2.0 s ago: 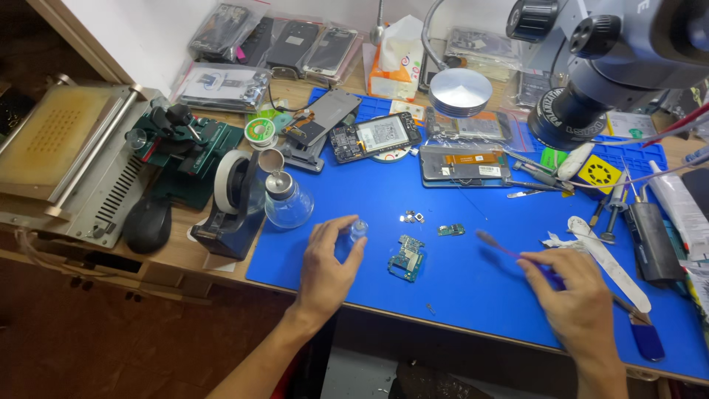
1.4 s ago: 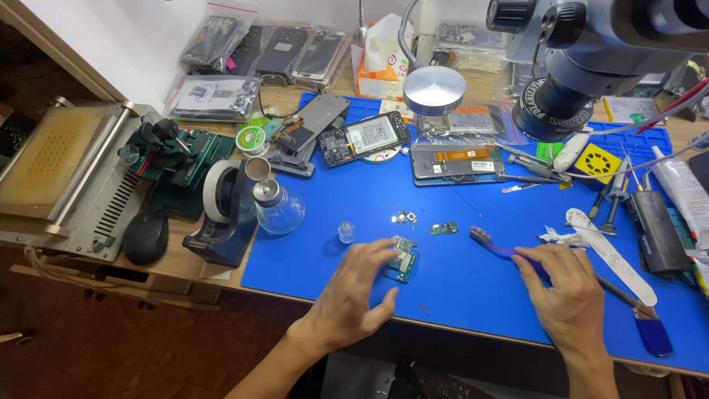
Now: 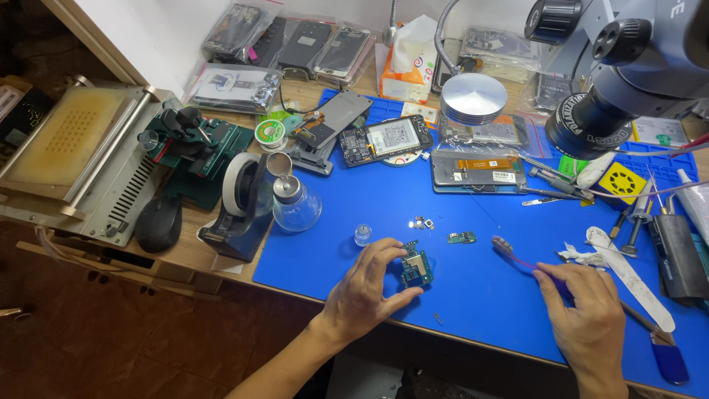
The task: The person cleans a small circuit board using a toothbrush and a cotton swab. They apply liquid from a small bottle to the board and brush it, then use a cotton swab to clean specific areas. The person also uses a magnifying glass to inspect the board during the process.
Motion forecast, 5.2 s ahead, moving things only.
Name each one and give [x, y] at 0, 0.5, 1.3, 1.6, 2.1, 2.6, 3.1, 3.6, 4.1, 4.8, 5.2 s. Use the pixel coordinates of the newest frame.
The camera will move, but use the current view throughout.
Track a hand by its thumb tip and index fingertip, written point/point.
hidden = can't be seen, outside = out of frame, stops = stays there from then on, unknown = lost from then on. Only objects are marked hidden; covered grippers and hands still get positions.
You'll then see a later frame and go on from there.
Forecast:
green phone circuit board: [415, 268] [417, 274] [415, 278] stops
purple toothbrush: [546, 278] [496, 305] [487, 296] [491, 291] [483, 289] [482, 293] [491, 282] [492, 282] [485, 291] [485, 297] [490, 285]
left hand: [420, 292]/[403, 253] [416, 298]/[405, 252] [408, 308]/[399, 269] [408, 308]/[397, 272] [409, 308]/[393, 272] [409, 308]/[394, 274] [410, 310]/[393, 278] stops
right hand: [538, 276]/[542, 266] [485, 310]/[479, 297] [479, 302]/[474, 295] [479, 295]/[475, 288] [477, 293]/[471, 283] [468, 296]/[466, 286] [475, 288]/[476, 277] [475, 287]/[477, 277] [471, 296]/[471, 288] [469, 303]/[470, 294] [473, 290]/[475, 284]

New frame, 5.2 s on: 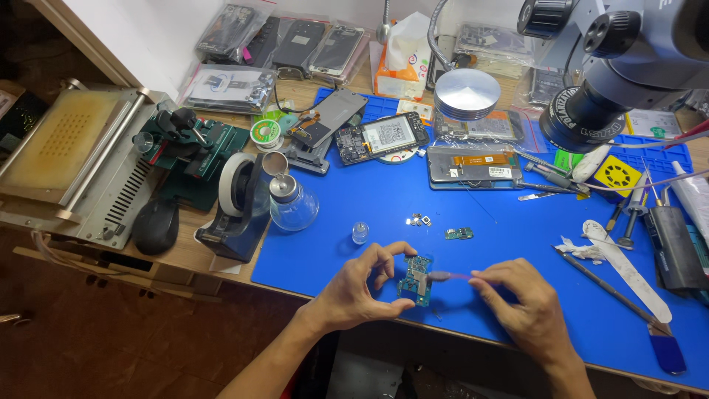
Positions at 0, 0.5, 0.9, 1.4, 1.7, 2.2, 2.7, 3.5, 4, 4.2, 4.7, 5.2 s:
green phone circuit board: [415, 279] [417, 279] [418, 279] [417, 279] [417, 278] [417, 280] [418, 278] [417, 274] [418, 275] [414, 265] [414, 263] [417, 269]
purple toothbrush: [489, 280] [490, 281] [490, 281] [487, 282] [488, 284] [491, 282] [488, 281] [480, 293] [483, 290] [496, 288] [508, 275] [489, 287]
left hand: [410, 307]/[389, 278] [411, 308]/[387, 279] [409, 306]/[384, 278] [410, 304]/[384, 279] [411, 304]/[384, 279] [411, 306]/[384, 279] [412, 303]/[384, 278] [410, 299]/[381, 278] [412, 302]/[381, 279] [408, 292]/[375, 276] [409, 287]/[374, 276] [412, 293]/[379, 279]
right hand: [473, 286]/[474, 280] [473, 287]/[475, 282] [475, 287]/[477, 282] [472, 287]/[474, 283] [474, 290]/[475, 284] [474, 287]/[477, 281] [472, 287]/[474, 281] [467, 299]/[467, 290] [469, 295]/[468, 288] [481, 292]/[480, 286] [495, 280]/[493, 272] [474, 291]/[476, 284]

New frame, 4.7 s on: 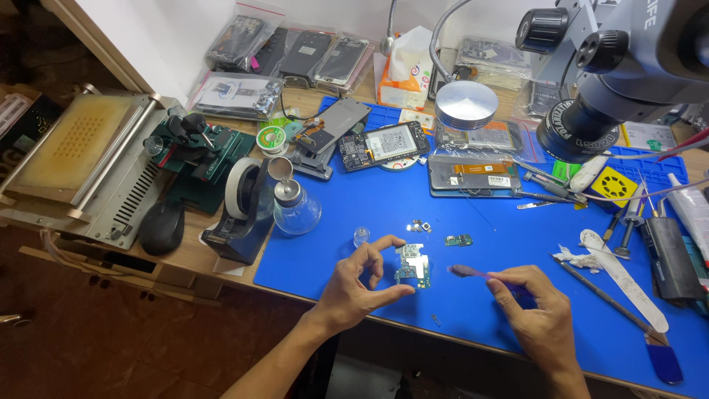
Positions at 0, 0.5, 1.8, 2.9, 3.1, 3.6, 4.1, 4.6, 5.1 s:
green phone circuit board: [412, 267] [415, 273] [414, 271] [428, 272] [427, 277] [420, 269] [422, 272] [422, 275] [421, 277]
purple toothbrush: [504, 280] [485, 292] [560, 284] [564, 287] stops
left hand: [407, 291]/[373, 279] [410, 297]/[378, 282] [409, 297]/[377, 282] [411, 299]/[395, 274] [406, 287]/[403, 275] [402, 280]/[397, 262] [405, 292]/[399, 257] [408, 305]/[408, 242] [410, 308]/[412, 248]
right hand: [491, 286]/[490, 278] [471, 296]/[473, 290] [541, 280]/[557, 265] [446, 287]/[451, 283] [449, 278]/[455, 271] [419, 303]/[441, 253] [422, 300]/[442, 255] [426, 305]/[441, 258] [427, 306]/[439, 257]

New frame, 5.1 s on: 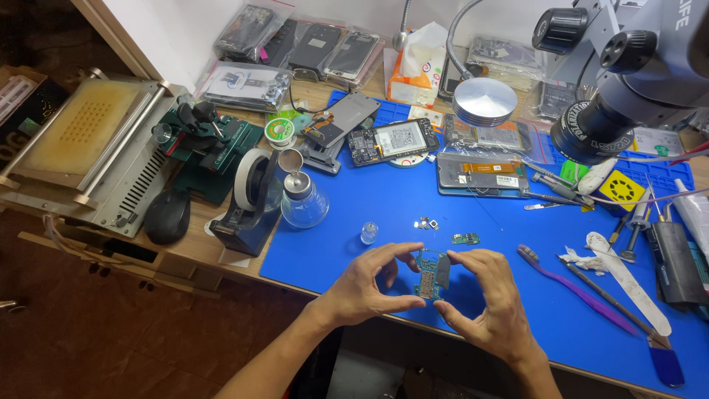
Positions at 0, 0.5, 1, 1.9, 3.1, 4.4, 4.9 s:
green phone circuit board: [432, 275] [427, 267] [432, 284] [432, 271] [390, 268] [422, 281] [422, 281]
small clear dropper bottle: [369, 233] [369, 233] [369, 233] [369, 233] [369, 233] [456, 267] [455, 267]
left hand: [421, 305]/[424, 245] [420, 300]/[415, 241] [420, 314]/[427, 256] [410, 276]/[422, 257] [392, 286]/[380, 256] [420, 301]/[418, 269] [423, 302]/[419, 271]
right hand: [437, 304]/[450, 255] [436, 295]/[452, 265] [449, 298]/[450, 255] [447, 289]/[448, 266] [400, 278]/[387, 221] [464, 272]/[460, 256] [464, 272]/[459, 256]

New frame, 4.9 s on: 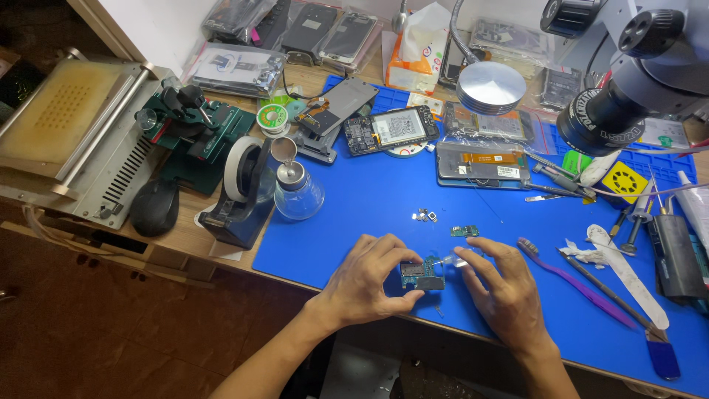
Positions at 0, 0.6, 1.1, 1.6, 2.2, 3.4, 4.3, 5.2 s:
green phone circuit board: [421, 275] [421, 274] [420, 268] [420, 268] [420, 268] [422, 265] [420, 260] [395, 223]
small clear dropper bottle: [455, 260] [456, 260] [456, 262] [457, 261] [491, 251] [524, 216] stops
left hand: [421, 296]/[418, 264] [420, 295]/[417, 263] [420, 288]/[415, 257] [420, 288]/[415, 257] [420, 287]/[415, 257] [420, 285]/[420, 254] [418, 281]/[417, 250] [394, 240]/[393, 210]
right hand: [464, 265]/[459, 249] [464, 265]/[458, 249] [464, 267]/[459, 249] [464, 267]/[457, 249] [484, 258]/[501, 240] [455, 265]/[467, 277] [478, 268]/[481, 263] [459, 209]/[462, 191]

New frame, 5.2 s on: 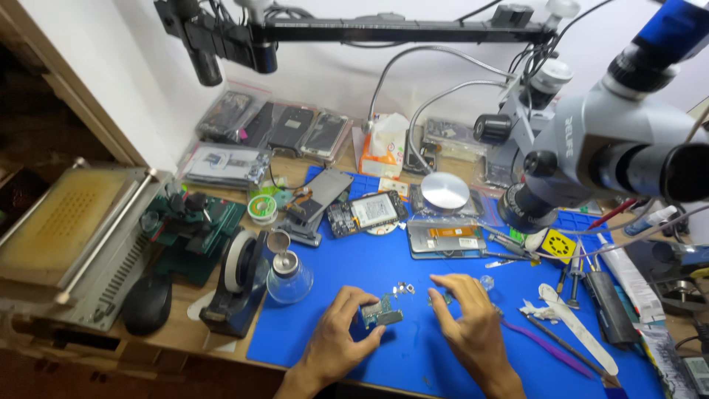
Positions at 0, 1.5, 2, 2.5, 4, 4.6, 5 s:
green phone circuit board: [381, 314] hidden hidden [396, 283] [391, 368] stops
right hand: [432, 295]/[431, 279] [443, 167]/[447, 168] [453, 156]/[451, 165] [436, 179]/[448, 184] [423, 359]/[421, 353] [415, 358]/[412, 350] [416, 361]/[413, 355]

